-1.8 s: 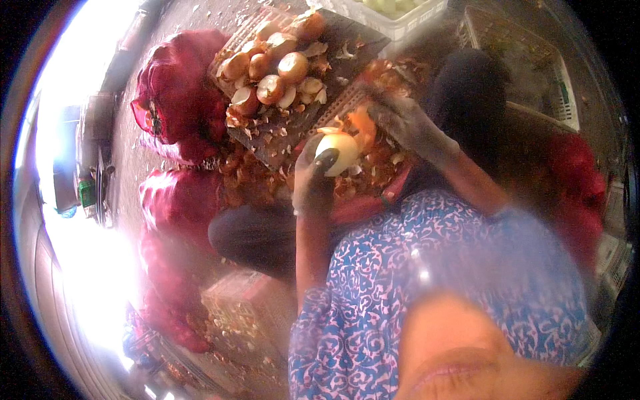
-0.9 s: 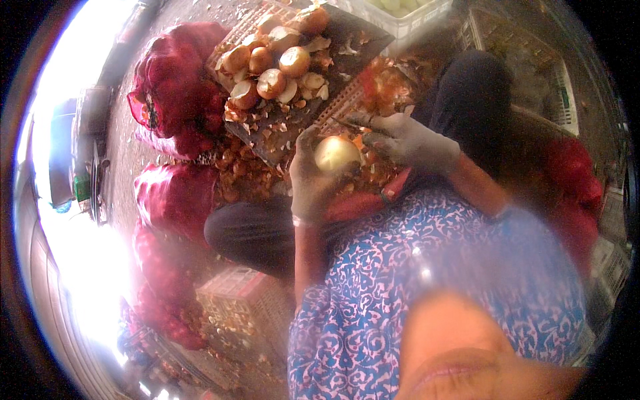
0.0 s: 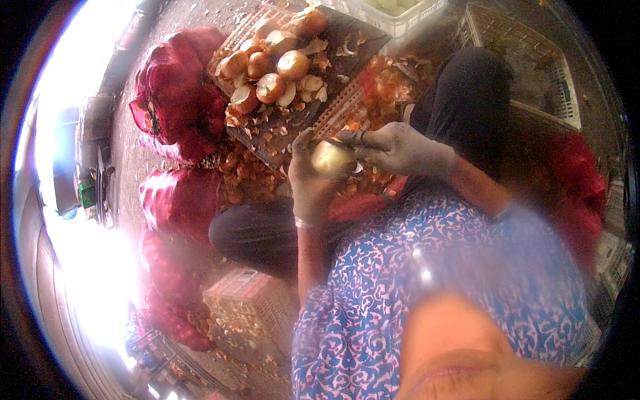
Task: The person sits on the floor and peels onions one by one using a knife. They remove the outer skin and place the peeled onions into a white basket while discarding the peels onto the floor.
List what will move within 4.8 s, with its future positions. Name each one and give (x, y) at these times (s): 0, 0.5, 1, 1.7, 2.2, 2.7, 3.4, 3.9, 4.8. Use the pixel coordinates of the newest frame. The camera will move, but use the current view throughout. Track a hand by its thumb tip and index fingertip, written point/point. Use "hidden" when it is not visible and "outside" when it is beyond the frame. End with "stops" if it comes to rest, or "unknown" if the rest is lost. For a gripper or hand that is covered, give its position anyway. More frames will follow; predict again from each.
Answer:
small knife: (348, 144) (350, 130) (344, 139) (359, 96) (404, 87) (398, 83) (376, 99) (359, 108) (362, 92)
mostly peeled onion: (332, 158) (334, 152) (334, 153) (343, 156) (320, 150) outside hidden hidden hidden
yellow onion: (244, 99) (244, 99) (244, 99) (244, 99) (244, 99) (244, 99) (239, 106) (294, 121) (367, 118)
left hand: (355, 164)/(317, 129) (338, 162)/(310, 127) (339, 156)/(321, 128) (332, 161)/(322, 123) (317, 158)/(311, 144) (326, 61)/(307, 47) (255, 103)/(231, 104) (298, 114)/(298, 109) (365, 141)/(340, 111)
right hand: (361, 155)/(344, 132) (365, 144)/(343, 115) (360, 152)/(342, 127) (360, 135)/(348, 112) (379, 98)/(374, 90) (401, 91)/(390, 101) (384, 109)/(371, 115) (359, 108)/(351, 110) (357, 107)/(342, 104)

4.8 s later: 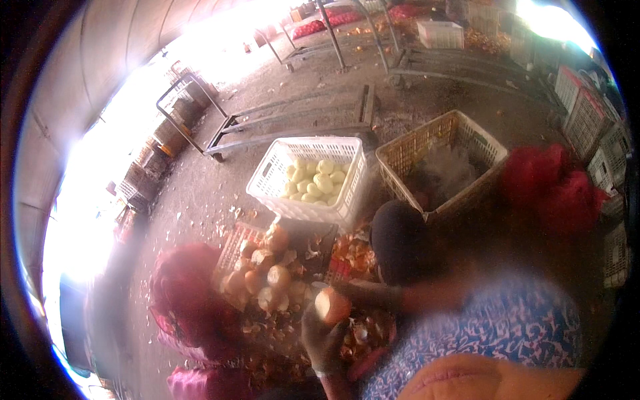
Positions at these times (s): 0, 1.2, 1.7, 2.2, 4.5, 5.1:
small knife: (328, 285) (328, 274) (333, 284) (327, 317) (308, 308) (319, 316)
yellow onion: (332, 305) (333, 300) (314, 321) (315, 324) (299, 334) (309, 333)
left hand: (343, 316)/(320, 304) (350, 321)/(315, 305) (315, 329)/(313, 310) (334, 320)/(299, 316) (299, 340)/(297, 321) (308, 336)/(307, 317)
right hand: (327, 299)/(320, 298) (340, 284)/(329, 289) (342, 297)/(331, 284) (339, 323)/(317, 305) (319, 313)/(301, 300) (329, 316)/(311, 307)

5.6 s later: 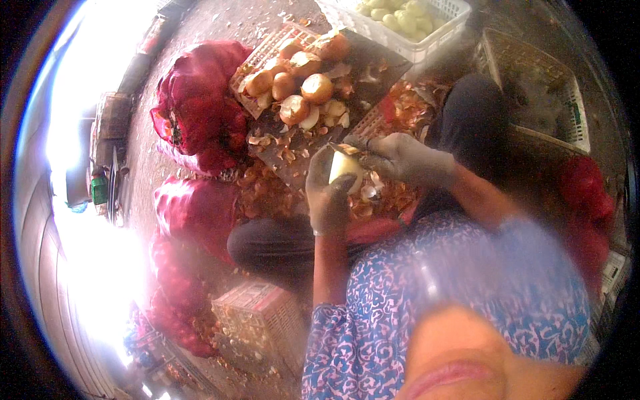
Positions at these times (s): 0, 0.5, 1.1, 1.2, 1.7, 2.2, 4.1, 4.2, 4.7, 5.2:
small knife: (350, 151) (358, 141) (367, 123) (363, 127) (374, 112) (350, 164) (361, 142) (367, 134) (357, 149) (355, 154)
yellow onion: (346, 171) (345, 162) (339, 169) (340, 167) (339, 166) (337, 160) (340, 160) (334, 155) (341, 167) (342, 171)
left hand: (351, 175)/(337, 145) (337, 168)/(340, 146) (358, 171)/(331, 154) (365, 169)/(331, 152) (364, 168)/(339, 153) (318, 161)/(332, 147) (332, 160)/(333, 144) (330, 160)/(332, 145) (336, 168)/(337, 146) (349, 177)/(336, 147)
right hand: (366, 165)/(345, 140) (368, 151)/(349, 139) (372, 133)/(362, 120) (370, 139)/(359, 124) (380, 127)/(371, 112) (361, 173)/(350, 154) (361, 149)/(348, 144) (364, 141)/(352, 138) (364, 161)/(346, 146) (363, 168)/(347, 151)

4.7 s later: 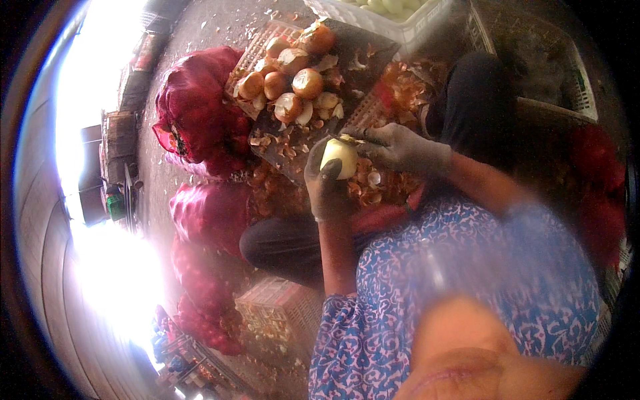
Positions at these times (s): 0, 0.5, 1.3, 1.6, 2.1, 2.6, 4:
small knife: (354, 139) (353, 144) (363, 130) (365, 104) (366, 108) (363, 119) (354, 154)
yellow onion: (339, 159) (341, 163) (348, 157) (335, 153) (329, 150) (326, 147) (322, 156)
left hand: (333, 161)/(334, 138) (348, 168)/(334, 139) (348, 160)/(336, 136) (344, 153)/(323, 144) (315, 151)/(328, 139) (307, 150)/(321, 134) (332, 154)/(314, 141)
right hand: (361, 150)/(342, 137) (362, 157)/(344, 141) (364, 140)/(354, 127) (368, 118)/(359, 103) (370, 130)/(362, 99) (364, 137)/(356, 109) (364, 165)/(340, 136)

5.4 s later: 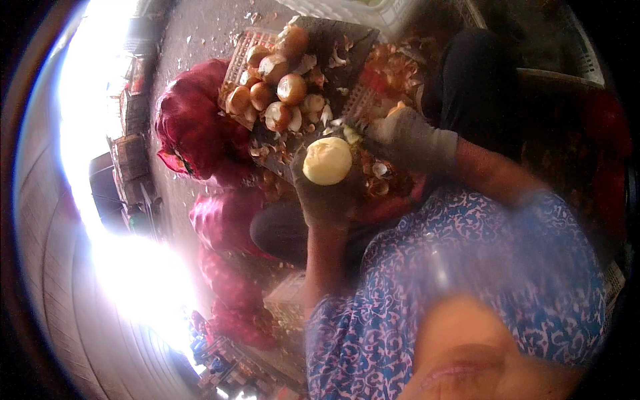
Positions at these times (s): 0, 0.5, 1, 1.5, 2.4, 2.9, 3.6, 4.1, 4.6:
small knife: (355, 137) (368, 107) (386, 71) (384, 92) (341, 149) (348, 154) (352, 130) (371, 94) (347, 134)
yellow onion: (327, 161) (336, 147) hidden hidden hidden hidden hidden hidden hidden
yellow onion: (278, 116) (278, 116) (278, 116) (278, 116) (310, 154) (322, 164) (335, 169) (331, 172) (327, 165)
left hand: (357, 163)/(325, 141) (362, 139)/(330, 123) (375, 84)/(384, 71) (293, 110)/(265, 109) (337, 151)/(296, 125) (322, 162)/(331, 138) (343, 162)/(346, 136) (361, 171)/(324, 149) (365, 161)/(335, 149)
right hand: (369, 148)/(348, 134) (373, 119)/(363, 83) (395, 85)/(386, 79) (388, 100)/(382, 102) (357, 155)/(334, 125) (362, 160)/(344, 138) (358, 135)/(348, 131) (369, 103)/(363, 106) (354, 147)/(332, 125)

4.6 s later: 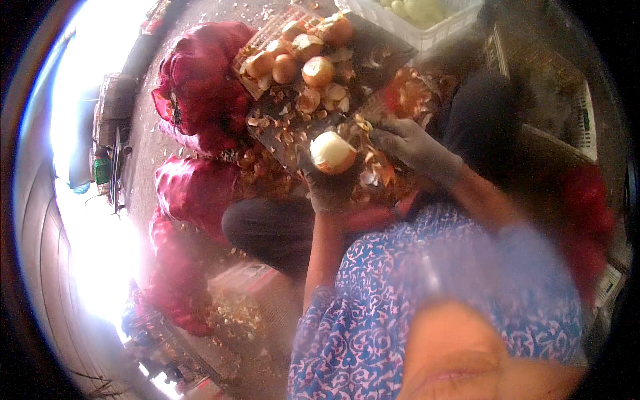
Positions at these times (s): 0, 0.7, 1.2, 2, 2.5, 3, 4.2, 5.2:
small knife: (368, 127) (376, 131) (383, 110) (360, 143) (363, 133) (375, 112) (344, 163) (352, 154)
yellow onion: (333, 153) (375, 164) (364, 146) (343, 154) (338, 156) (364, 156) (336, 153) (346, 156)
left hand: (363, 164)/(339, 143) (357, 167)/(365, 139) (358, 149)/(355, 128) (349, 159)/(334, 137) (335, 163)/(330, 138) (333, 163)/(344, 139) (349, 165)/(337, 145) (314, 153)/(335, 139)
right hand: (372, 141)/(355, 115) (364, 151)/(368, 137) (371, 124)/(373, 118) (370, 158)/(353, 133) (367, 143)/(354, 124) (370, 139)/(365, 131) (360, 173)/(345, 136) (368, 168)/(348, 143)

